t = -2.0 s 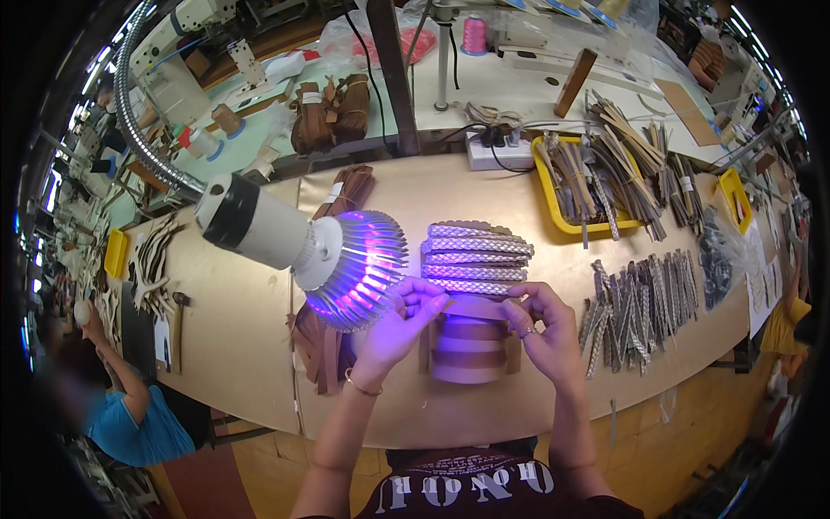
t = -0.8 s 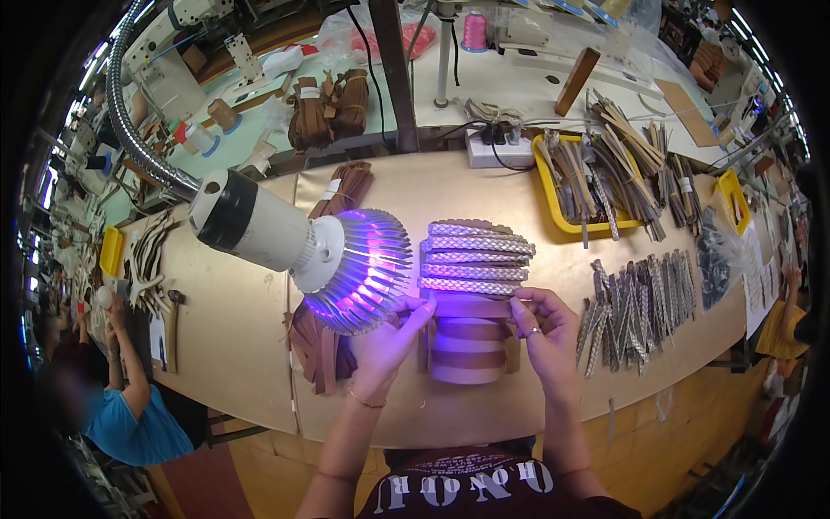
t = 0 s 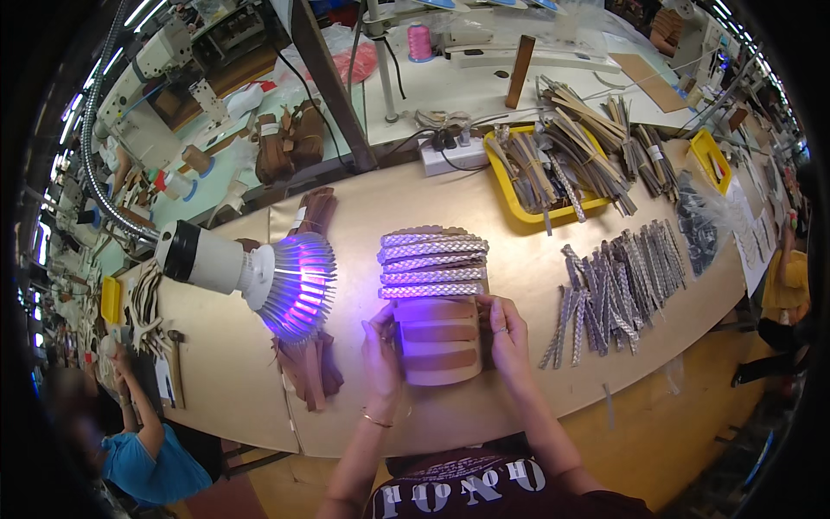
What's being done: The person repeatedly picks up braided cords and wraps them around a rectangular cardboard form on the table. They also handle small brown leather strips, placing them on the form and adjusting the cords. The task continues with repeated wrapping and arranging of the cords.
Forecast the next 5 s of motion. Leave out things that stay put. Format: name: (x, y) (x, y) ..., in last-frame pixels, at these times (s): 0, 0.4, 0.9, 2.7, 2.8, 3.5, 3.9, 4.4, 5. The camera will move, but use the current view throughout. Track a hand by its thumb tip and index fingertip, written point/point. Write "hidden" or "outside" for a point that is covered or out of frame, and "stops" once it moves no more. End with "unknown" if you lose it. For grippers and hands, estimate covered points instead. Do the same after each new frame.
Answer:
curved cardboard form: (436, 309) (426, 334) (402, 346) (433, 345) stops
brown leather strip: (434, 311) (426, 337) (390, 357) (432, 350) stops
brown leather strip: (438, 333) (438, 357) (407, 376) (436, 371) stops
brown leather strip: (440, 361) (442, 384) (412, 402) (431, 399) stops
silver braided cord: hidden hidden hidden (597, 315) (596, 313) (552, 351) (438, 367) (388, 337) (408, 339)
left hand: (362, 320)/(392, 303) (356, 359)/(381, 338) (335, 365)/(365, 354) (475, 416)/(480, 405) (490, 418)/(499, 401) (529, 408)/(532, 380) (433, 428)/(444, 405) (358, 361)/(370, 340) (386, 354)/(383, 332)
right hand: (491, 303)/(479, 297) (479, 339)/(471, 326) (539, 343)/(548, 332) (599, 314)/(597, 321) (598, 314)/(595, 322) (552, 357)/(549, 360) (441, 384)/(448, 377) (415, 364)/(411, 352) (415, 361)/(412, 335)

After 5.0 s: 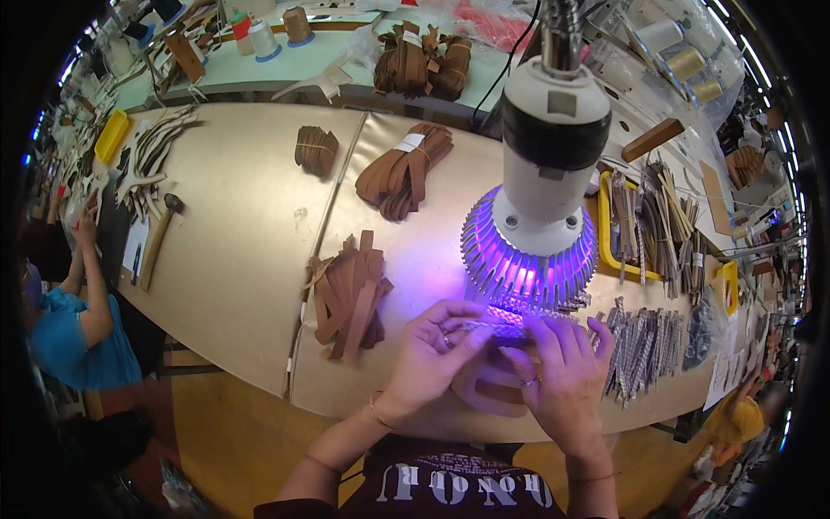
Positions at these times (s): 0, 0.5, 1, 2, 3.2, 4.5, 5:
silver braided cord: (514, 327) (533, 358) (509, 345) (503, 341) (536, 346) (503, 346) (497, 346)
left hand: (481, 333)/(480, 308) (479, 364)/(483, 346) (494, 375)/(498, 352) (495, 378)/(502, 352) (487, 369)/(493, 341) (448, 363)/(457, 335) (447, 363)/(457, 335)
right hand: (513, 351)/(524, 325) (543, 356)/(550, 337) (529, 349)/(551, 330) (527, 346)/(559, 322) (545, 347)/(564, 351) (539, 350)/(533, 357) (530, 348)/(523, 355)

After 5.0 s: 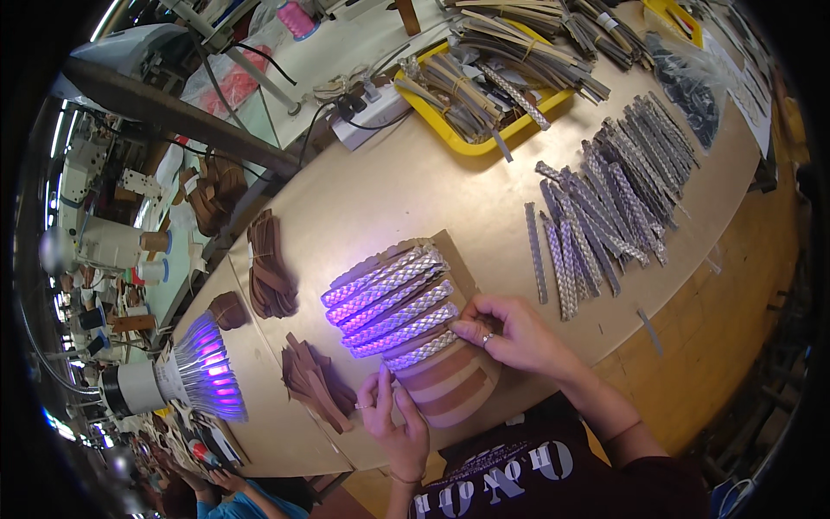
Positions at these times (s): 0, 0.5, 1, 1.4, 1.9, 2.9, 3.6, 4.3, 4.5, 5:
silver braided cord: (425, 349) (424, 345) (383, 307) (385, 307) (385, 307) (385, 307) (385, 307) (385, 307) (385, 307) hidden
silver braided cord: hidden hidden hidden hidden hidden (616, 203) (607, 220) (531, 321) (487, 343) (381, 344)
left hand: (399, 391)/(385, 366) (394, 388)/(383, 364) (386, 407)/(377, 391) (412, 402)/(408, 379) (393, 407)/(387, 392) (414, 417)/(416, 410) (525, 421)/(531, 396) (519, 325)/(474, 265) (456, 369)/(426, 342) (348, 351)/(324, 326)
right hand: (455, 329)/(469, 329) (457, 328)/(470, 328) (438, 281)/(458, 280) (577, 255)/(590, 257) (564, 280)/(574, 283) (608, 220)/(620, 216) (596, 229)/(587, 220) (534, 339)/(534, 315) (548, 325)/(555, 305) (420, 356)/(408, 317)

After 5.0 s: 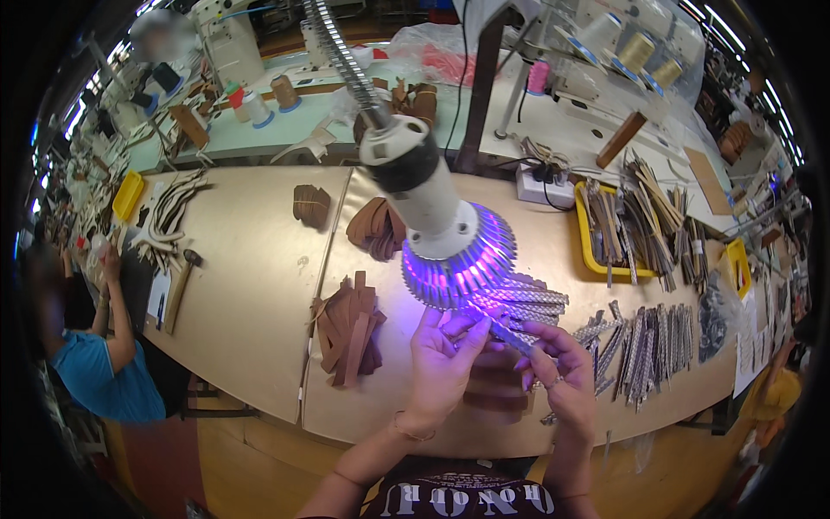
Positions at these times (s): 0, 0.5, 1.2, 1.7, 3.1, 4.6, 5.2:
silver braided cord: (506, 332) (495, 333) (518, 377) stops
left hand: (482, 321)/(467, 290) (468, 339)/(460, 308) (471, 396)/(469, 375) (482, 408)/(483, 383) (483, 408)/(478, 380) (478, 393)/(485, 367) (465, 389)/(473, 365)
right hand: (533, 355)/(527, 328) (526, 355)/(528, 343) (526, 373)/(535, 358) (513, 377)/(541, 360) (508, 373)/(535, 362) (519, 370)/(545, 365) (530, 374)/(538, 383)

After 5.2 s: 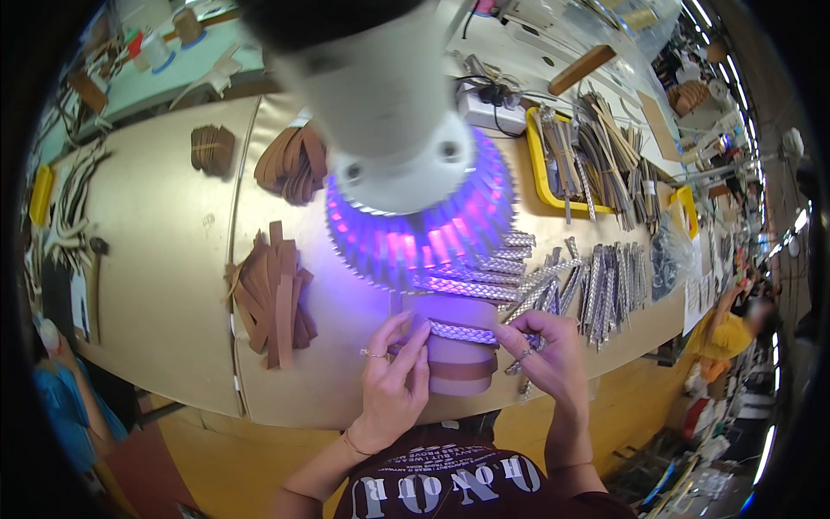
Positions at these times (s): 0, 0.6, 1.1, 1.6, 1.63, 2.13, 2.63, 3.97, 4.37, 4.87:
silver braided cord: (475, 336) (472, 338) (475, 333) (465, 335) (465, 335) (455, 334) (445, 334) (441, 335) (462, 324) (476, 290)
left hand: (421, 352)/(426, 323) (448, 373)/(447, 340) (455, 376)/(444, 337) (465, 383)/(440, 339) (465, 383)/(440, 339) (460, 381)/(436, 339) (458, 383)/(433, 339) (445, 380)/(427, 345) (411, 377)/(400, 351) (433, 392)/(431, 360)
right hand: (496, 330)/(505, 337) (486, 330)/(495, 336) (462, 332)/(477, 332) (503, 342)/(510, 347) (502, 341)/(509, 346) (493, 338)/(496, 342) (479, 332)/(485, 340) (469, 333)/(474, 330) (507, 317)/(508, 312) (493, 350)/(504, 338)

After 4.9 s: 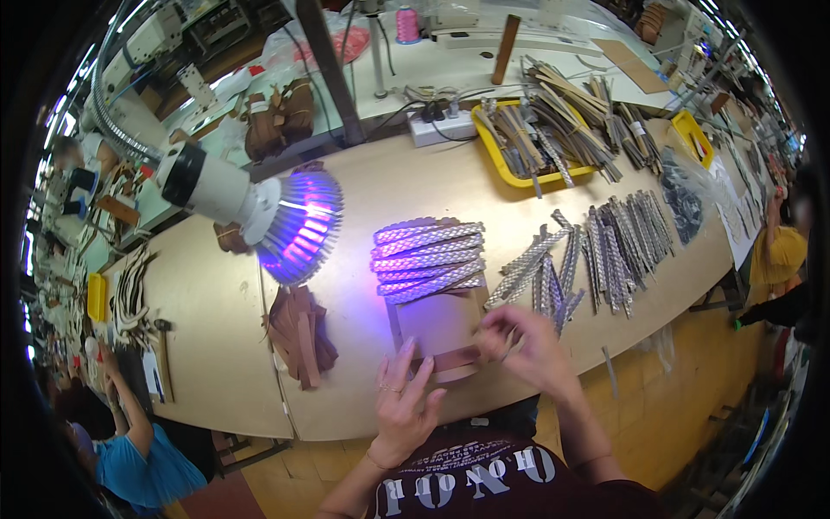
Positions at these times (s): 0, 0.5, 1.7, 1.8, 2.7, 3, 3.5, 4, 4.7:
brown leather strip: (453, 359) (440, 325) stops
silver braided cord: hidden hidden (588, 238) (596, 235) (550, 297) (436, 281) (393, 283) (410, 279) (473, 324)
left hand: (441, 389)/(429, 359) (446, 375)/(422, 330) (483, 383)/(492, 359) (504, 379)/(517, 351) (525, 299)/(513, 249) (372, 283)/(370, 255) (343, 305)/(347, 292) (365, 297)/(366, 275) (449, 372)/(433, 347)
right hand: (478, 338)/(491, 325) (469, 321)/(478, 312) (597, 248)/(589, 251) (617, 252)/(605, 252) (563, 314)/(556, 298) (477, 302)/(467, 258) (422, 286)/(419, 268) (461, 287)/(451, 265) (476, 315)/(477, 287)

